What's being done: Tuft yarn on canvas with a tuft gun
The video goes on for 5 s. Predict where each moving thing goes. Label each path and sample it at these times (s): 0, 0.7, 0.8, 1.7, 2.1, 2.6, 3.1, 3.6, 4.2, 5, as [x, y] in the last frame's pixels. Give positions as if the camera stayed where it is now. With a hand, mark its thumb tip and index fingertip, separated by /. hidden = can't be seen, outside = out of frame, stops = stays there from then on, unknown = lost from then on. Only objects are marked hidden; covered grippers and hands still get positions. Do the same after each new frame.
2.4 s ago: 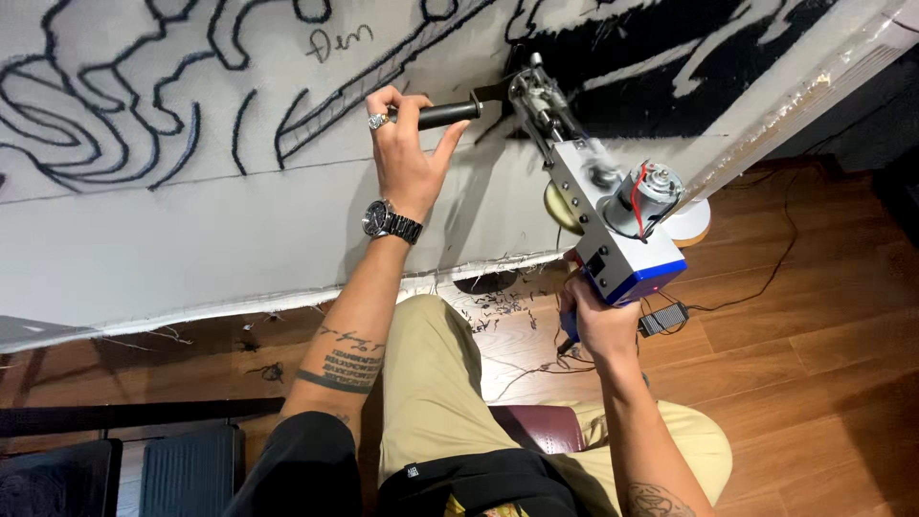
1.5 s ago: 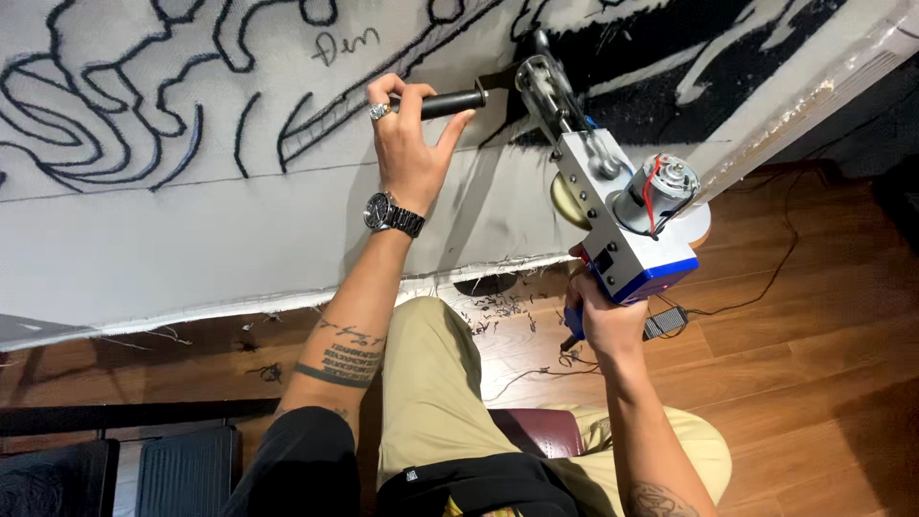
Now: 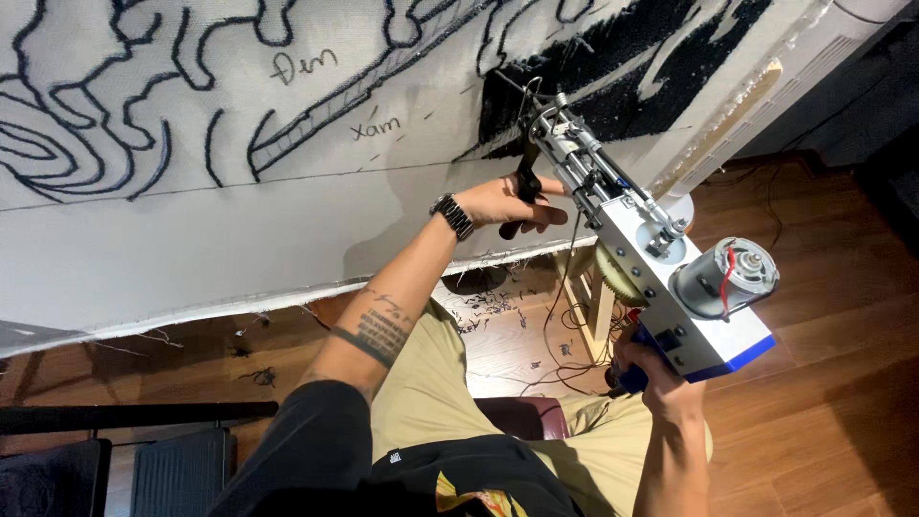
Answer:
white and blue tufting gun: [642, 251] [651, 283] [652, 284] [647, 277] [635, 278] [615, 273] [537, 282] stops
left hand: [563, 216]/[574, 194] [569, 263]/[568, 257] [567, 266]/[564, 260] [531, 259]/[532, 259] [524, 259]/[501, 253] [509, 266]/[484, 256] [456, 221]/[435, 239] [456, 218]/[436, 232] [455, 217]/[434, 232] [452, 211]/[429, 226]
right hand: [615, 340]/[619, 366] [646, 378]/[652, 355] [647, 381]/[649, 363] [642, 375]/[645, 344] [636, 373]/[641, 370] [614, 368]/[616, 342] [533, 362]/[534, 360] [522, 367]/[533, 358] stops

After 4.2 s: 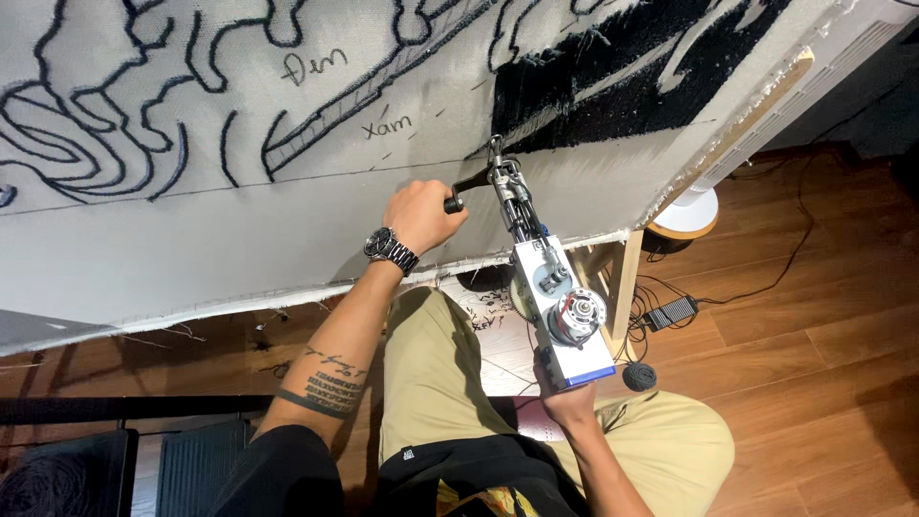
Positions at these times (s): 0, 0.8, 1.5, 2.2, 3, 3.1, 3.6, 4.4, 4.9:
white and blue tufting gun: [547, 273] [545, 269] [545, 268] [543, 255] [531, 231] [554, 231] [535, 230] [548, 224] [539, 231]
left hand: [462, 210]/[441, 225] [460, 204]/[437, 219] [460, 204]/[435, 219] [456, 194]/[433, 206] [445, 178]/[438, 160] stops
right hand: [534, 362]/[537, 355] [535, 362]/[538, 354] [535, 358]/[536, 352] [532, 346]/[537, 339] [514, 310]/[517, 304] [520, 297]/[520, 316] [529, 302]/[540, 282] [540, 305]/[539, 312] [528, 312]/[523, 319]

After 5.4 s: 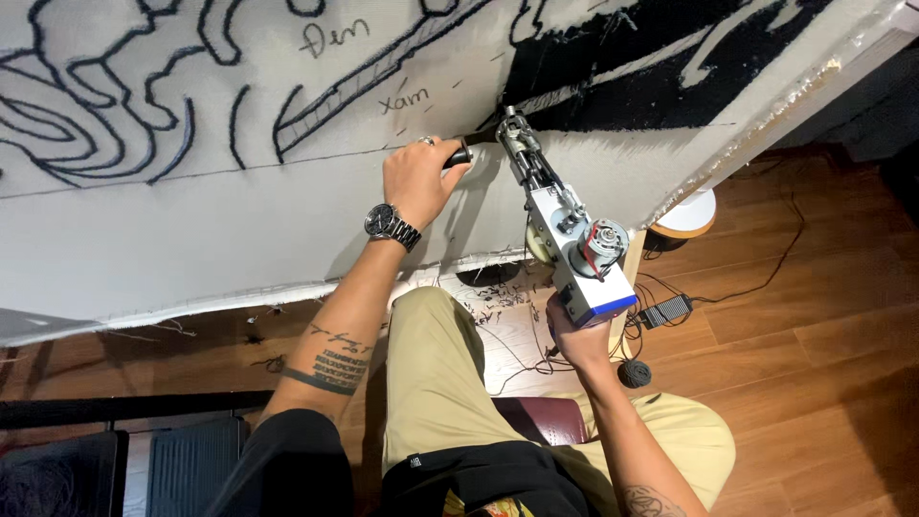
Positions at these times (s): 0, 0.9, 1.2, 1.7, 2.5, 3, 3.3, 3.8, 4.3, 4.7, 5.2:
white and blue tufting gun: [564, 220] [567, 213] [571, 206] [575, 195] [585, 184] [595, 170] [600, 167] [607, 156] [639, 218] [673, 248] [664, 255]
left hand: [464, 169]/[458, 152] [464, 159]/[457, 146] [465, 154]/[457, 139] [467, 145]/[458, 127] [467, 133]/[458, 113] [470, 124]/[461, 105] [470, 123]/[461, 101] [472, 111]/[462, 90] [525, 185]/[522, 184] [594, 218]/[590, 228] [583, 237]/[579, 241]
right hand: [553, 298]/[551, 316] [554, 291]/[546, 290] [558, 292]/[549, 307] [561, 288]/[560, 307] [566, 285]/[564, 298] [572, 276]/[564, 260] [579, 276]/[570, 250] [581, 271]/[575, 244] [610, 317]/[607, 345] [656, 354]/[661, 328] [653, 359]/[643, 320]

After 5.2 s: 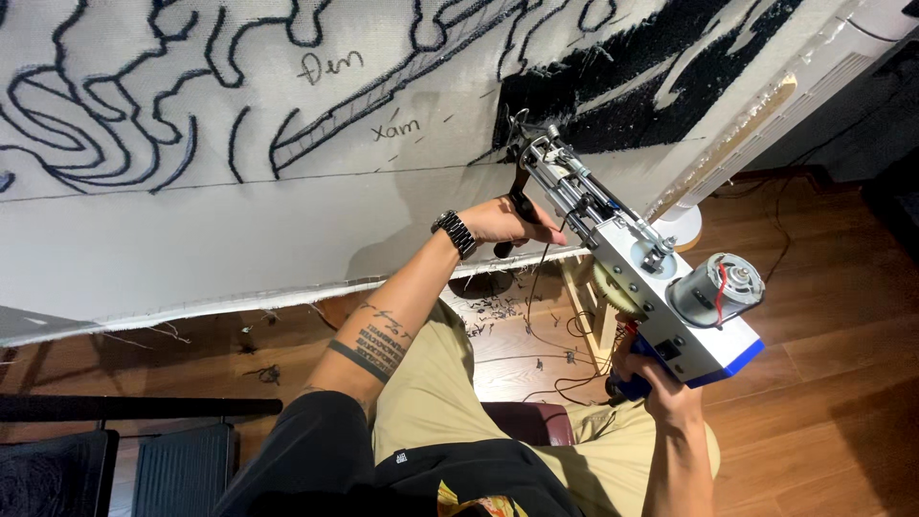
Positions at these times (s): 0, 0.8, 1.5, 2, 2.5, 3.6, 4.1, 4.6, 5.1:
white and blue tufting gun: [639, 258] [563, 279] [547, 284] [545, 282] [557, 256] [538, 239] stops
left hand: [564, 241]/[561, 245] [483, 231]/[460, 245] [470, 218]/[450, 236] [469, 215]/[451, 235] [467, 198]/[446, 216] [460, 181]/[449, 166] stops
right hand: [630, 358]/[620, 321] [550, 365]/[555, 364] [535, 370]/[533, 364] [534, 368]/[537, 361] [529, 334]/[540, 348] [524, 334]/[539, 322] [531, 331]/[539, 319] [531, 326]/[536, 313] [537, 316]/[538, 307]

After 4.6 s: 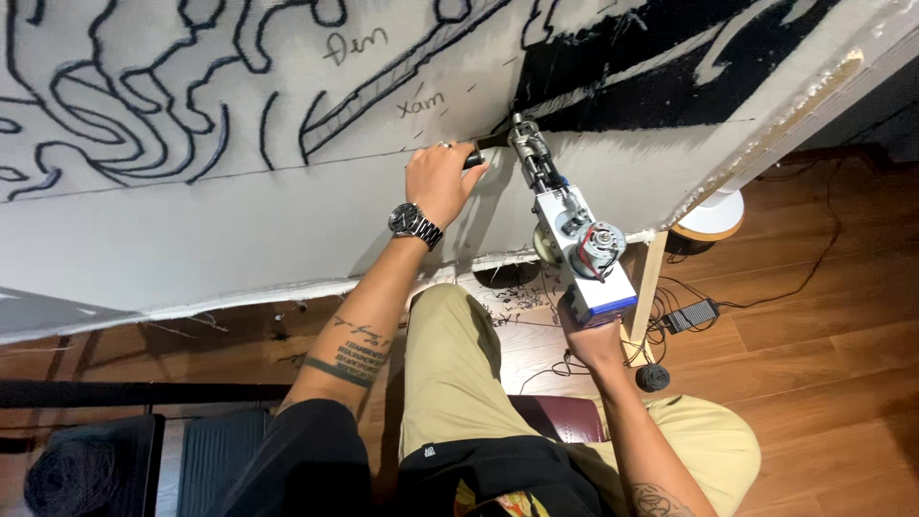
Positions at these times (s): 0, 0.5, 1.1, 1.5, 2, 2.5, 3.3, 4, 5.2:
left hand: [482, 167]/[470, 153] [483, 168]/[475, 152] [483, 169]/[475, 155] [474, 189]/[468, 165] [444, 215]/[439, 205] [462, 204]/[453, 178] [421, 188]/[396, 140] [398, 166]/[344, 121] [261, 159]/[161, 151]
right hand: [558, 313]/[564, 299] [565, 302]/[566, 294] [562, 301]/[560, 313] [561, 304]/[557, 319] [560, 303]/[556, 324] [561, 307]/[557, 325] [570, 304]/[566, 290] [563, 308]/[559, 327] [574, 307]/[571, 296]

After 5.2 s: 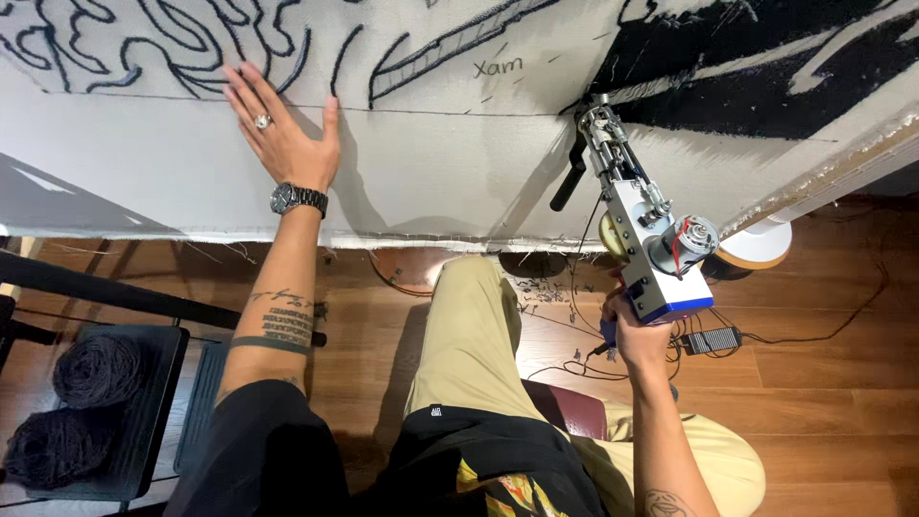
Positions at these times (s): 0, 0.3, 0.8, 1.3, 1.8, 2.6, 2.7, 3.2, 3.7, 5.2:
left hand: [332, 94]/[242, 68] [321, 119]/[237, 104] [385, 110]/[314, 58] [394, 150]/[332, 103] [390, 173]/[353, 131] [214, 235]/[263, 219] [190, 267]/[240, 236] [205, 286]/[248, 232] [258, 272]/[304, 269] [572, 207]/[557, 164]
right hand: [614, 299]/[614, 287] [616, 299]/[613, 307] [619, 297]/[617, 282] [618, 297]/[620, 293] [618, 299]/[616, 314] [618, 301]/[617, 315] [617, 301]/[614, 311] [616, 296]/[616, 311] [622, 295]/[625, 314] [613, 301]/[611, 321]

